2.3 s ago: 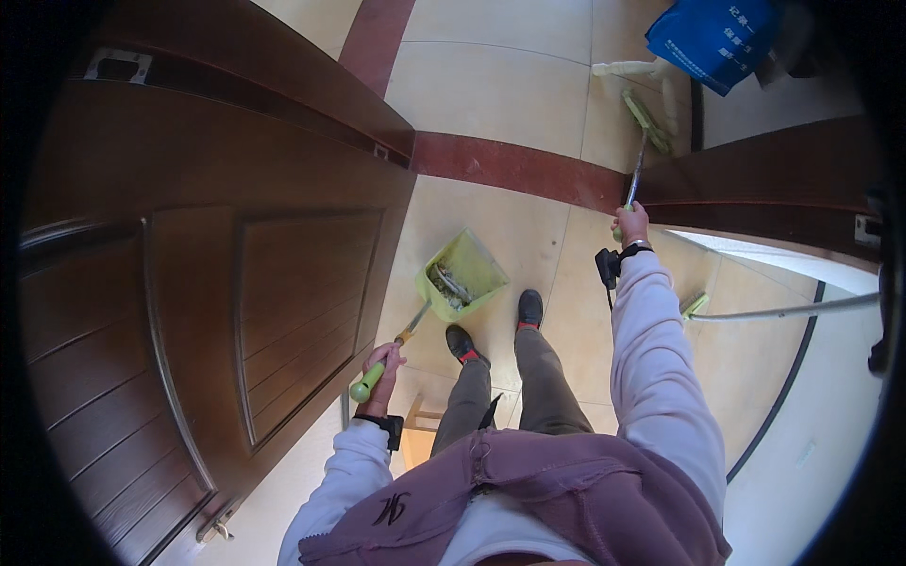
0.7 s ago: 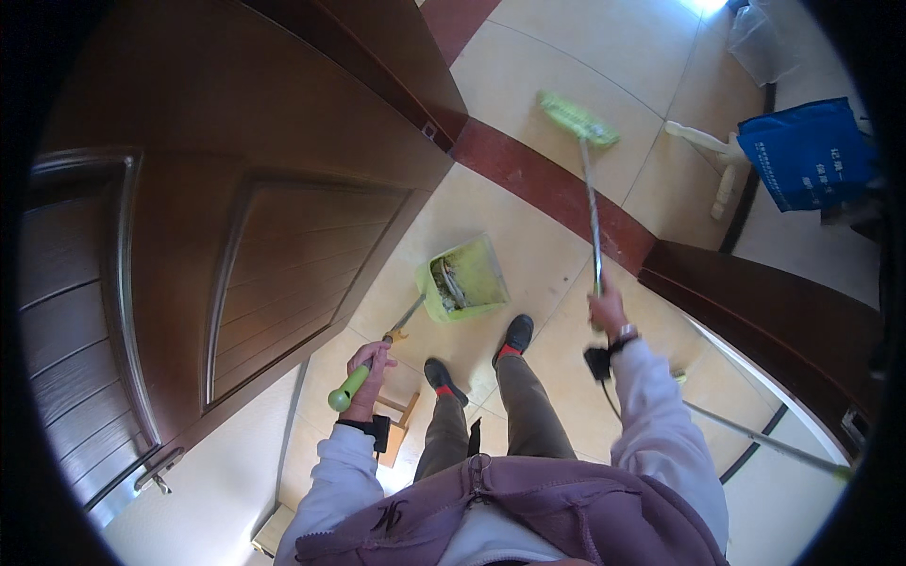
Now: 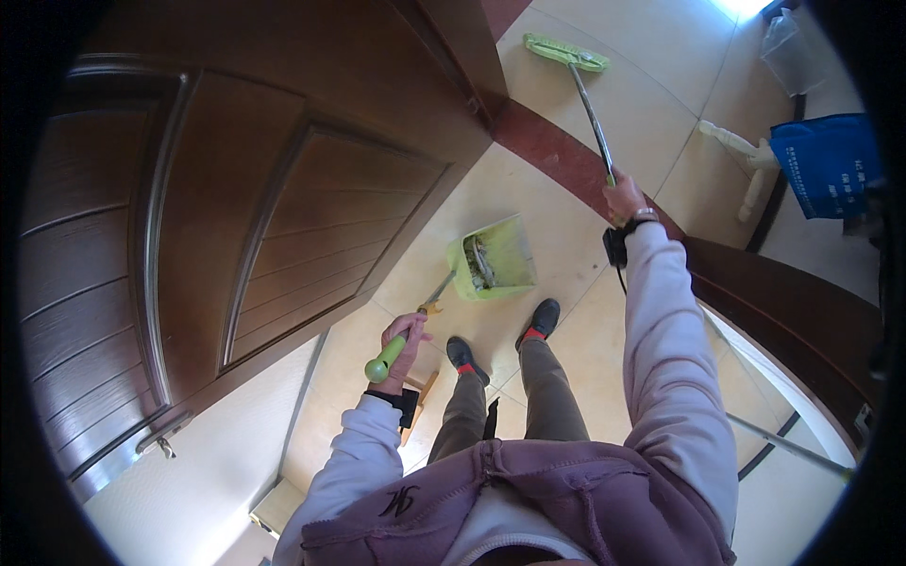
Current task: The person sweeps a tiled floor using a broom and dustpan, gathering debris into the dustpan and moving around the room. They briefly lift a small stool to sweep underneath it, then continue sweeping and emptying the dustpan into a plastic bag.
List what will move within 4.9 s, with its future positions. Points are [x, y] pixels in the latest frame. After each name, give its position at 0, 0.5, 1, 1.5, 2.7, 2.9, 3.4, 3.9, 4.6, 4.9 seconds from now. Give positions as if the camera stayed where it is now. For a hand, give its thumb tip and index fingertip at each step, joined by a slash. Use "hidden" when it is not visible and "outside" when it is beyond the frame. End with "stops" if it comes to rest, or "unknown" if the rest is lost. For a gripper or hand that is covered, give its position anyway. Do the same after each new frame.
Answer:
green broom with metal handle: [585, 99] [582, 170] [605, 234] [579, 205] [617, 210] [654, 248] [654, 154] [625, 298] [685, 264] [614, 324]
green long-handled dustpan: [484, 263] [495, 264] [502, 266] [503, 271] [511, 275] [512, 279] [522, 267] [504, 301] [502, 310] [500, 315]
left hand: [421, 320]/[425, 317] [426, 314]/[430, 310] [428, 307]/[430, 304] [432, 346]/[434, 337] [438, 361]/[439, 356] [440, 356]/[442, 351] [445, 352]/[444, 348] [445, 348]/[446, 340] stops
right hand: [611, 193]/[610, 174] [636, 290]/[629, 263] [685, 349]/[674, 322] [684, 313]/[671, 288] [723, 299]/[703, 277] [745, 358]/[734, 333] [703, 280]/[700, 252] [639, 418]/[644, 394] [662, 326]/[668, 308] [593, 417]/[606, 393]

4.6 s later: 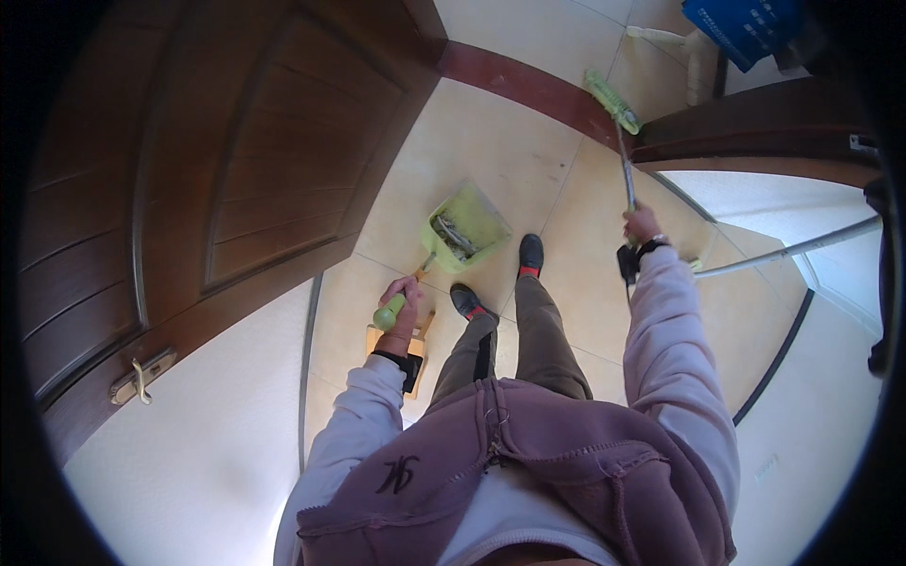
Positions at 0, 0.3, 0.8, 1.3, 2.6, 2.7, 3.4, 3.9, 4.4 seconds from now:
green broom with metal handle: [623, 153] [572, 223] [617, 268] [550, 263] [482, 160] [470, 178] [520, 190] [561, 118] [572, 148]
green long-handled dustpan: [460, 232] [461, 240] [456, 243] [450, 240] [479, 261] [485, 269] [491, 308] [489, 276] [490, 273]
left hand: [413, 281]/[414, 279] [416, 277]/[419, 277] [419, 266]/[421, 270] [423, 259]/[424, 263] [493, 349]/[491, 343] [499, 355]/[496, 349] [506, 378]/[504, 374] [492, 340]/[491, 337] [486, 325]/[485, 324]
right hand: [624, 216]/[625, 200] [587, 320]/[594, 295] [617, 369]/[626, 351] [554, 326]/[562, 308] [563, 213]/[550, 192] [558, 225]/[542, 205] [640, 174]/[615, 167] [671, 170]/[653, 151] [654, 203]/[641, 183]

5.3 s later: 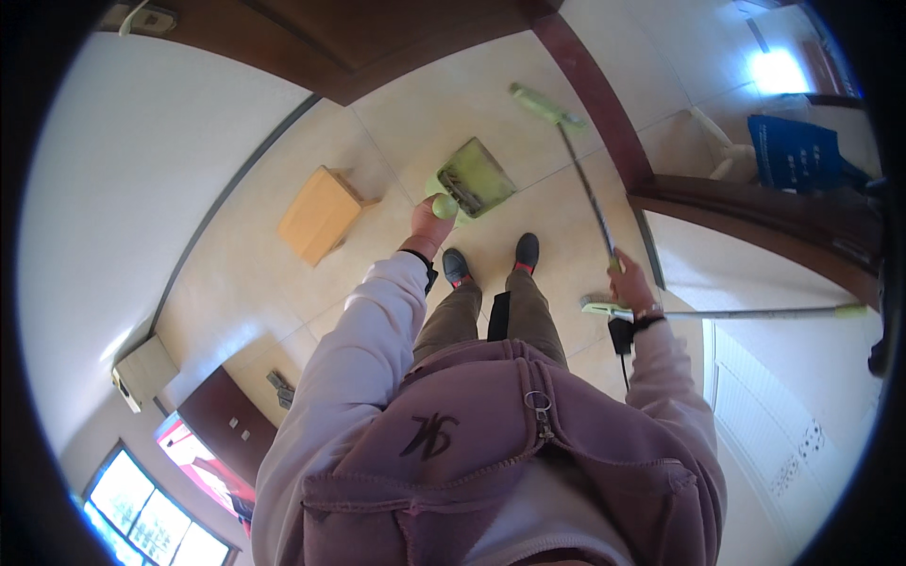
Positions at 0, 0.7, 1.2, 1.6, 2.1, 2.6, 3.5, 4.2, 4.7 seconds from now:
green broom with metal handle: [576, 164] [533, 235] [506, 140] [435, 141] [537, 185] [545, 249] [480, 246] [546, 270] [428, 272]
green long-handled dustpan: [470, 183] [474, 185] [471, 211] [459, 270] [449, 281] [427, 240] [439, 209] [396, 235] [383, 229]
left hand: [452, 200]/[451, 205] [447, 201]/[447, 205] [439, 285]/[439, 280] [445, 370]/[447, 366] [420, 362]/[424, 358] [393, 277]/[394, 275] [408, 195]/[407, 199] [339, 260]/[344, 259] [340, 247]/[344, 247]
right hand: [609, 270]/[613, 249] [607, 338]/[603, 315] [614, 214]/[601, 192] [531, 172]/[512, 161] [658, 216]/[640, 202] [611, 366]/[613, 341] [518, 368]/[520, 347] [533, 341]/[545, 326] [501, 380]/[502, 359]

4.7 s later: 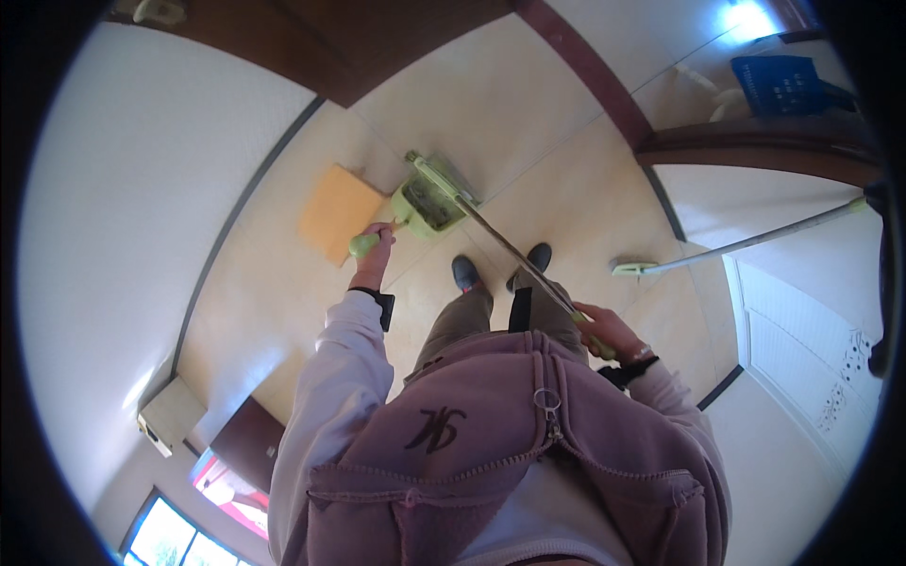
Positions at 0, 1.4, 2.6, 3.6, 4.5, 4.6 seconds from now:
green broom with metal handle: [488, 231] [658, 72] [722, 111] [733, 107] [715, 89] [715, 89]
green long-handled dustpan: [429, 202] [493, 55] outside outside outside outside
left hand: [387, 226]/[390, 226] [387, 93]/[390, 92] outside outside outside outside
right hand: [580, 324]/[573, 305] [695, 114]/[696, 115] [692, 102]/[695, 106] [718, 115]/[720, 134] [710, 113]/[708, 123] [710, 112]/[709, 124]

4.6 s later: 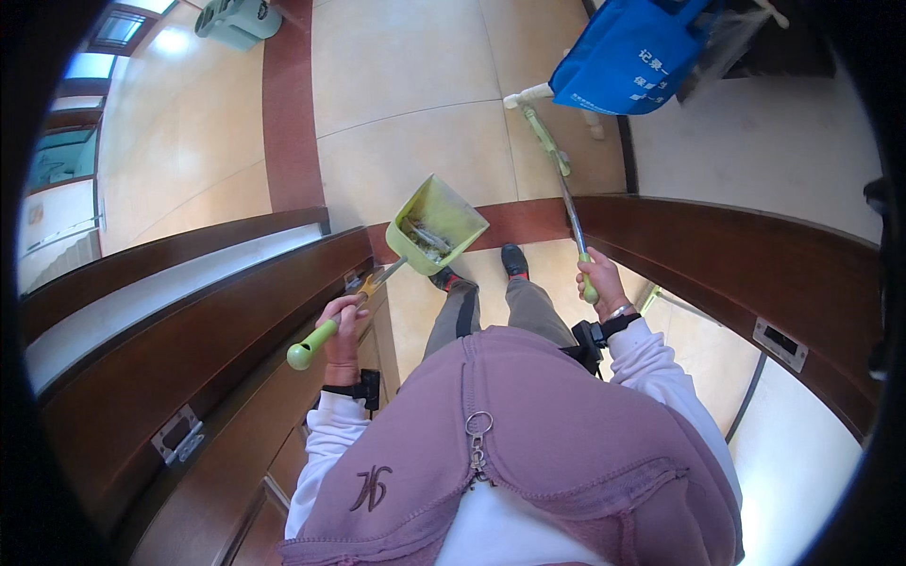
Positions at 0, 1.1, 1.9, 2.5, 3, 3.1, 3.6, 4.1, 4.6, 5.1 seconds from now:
green broom with metal handle: [565, 191] [574, 196] [542, 190] [420, 176] [570, 167] [582, 168] [487, 119] [495, 14] outside outside
green long-handled dustpan: [432, 229] [400, 231] [323, 182] [312, 176] [332, 128] [338, 117] [345, 84] [323, 53] [359, 18] [371, 7]
left hand: [351, 306]/[356, 300] [321, 322]/[325, 311] [242, 281]/[244, 269] [227, 259]/[227, 248] [231, 200]/[236, 192] [235, 186]/[241, 180] [244, 123]/[250, 117] [249, 76]/[255, 73] [277, 41]/[282, 42] [294, 26]/[295, 28]
right hand: [582, 264]/[585, 247] [570, 231]/[575, 230] [564, 252]/[567, 249] [477, 230]/[474, 227] [591, 232]/[592, 225] [591, 222]/[594, 216] [556, 187]/[546, 179] [509, 62]/[512, 57] outside [481, 26]/[486, 28]

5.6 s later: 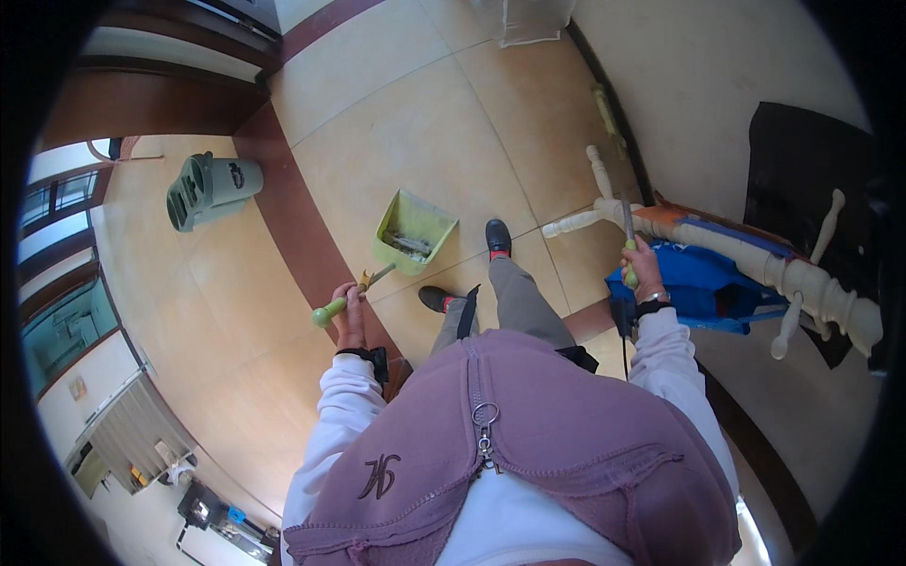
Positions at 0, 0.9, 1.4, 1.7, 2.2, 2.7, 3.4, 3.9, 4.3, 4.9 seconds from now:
green broom with metal handle: [623, 191] [491, 200] [432, 79] [415, 117] [518, 149] [538, 102] [538, 293] [518, 137] [493, 25] [543, 86]
green long-handled dustpan: [412, 236] [391, 250] [377, 258] [381, 248] [406, 237] [436, 223] [420, 219] [385, 179] [393, 151] [411, 156]
left hand: [356, 288]/[355, 285] [360, 307]/[359, 302] [358, 341]/[360, 334] [367, 340]/[367, 333] [369, 302]/[368, 298] [368, 298]/[365, 292] [343, 244]/[348, 238] [322, 205]/[326, 202] [326, 191]/[329, 189] [318, 189]/[323, 188]
right hand: [624, 252]/[629, 236] [575, 292]/[569, 267] [451, 119]/[450, 115] [482, 163]/[472, 151] [616, 210]/[604, 193] [562, 154]/[559, 147] [545, 411]/[553, 389] [545, 271]/[554, 247] [531, 93]/[528, 85] [574, 183]/[573, 164]

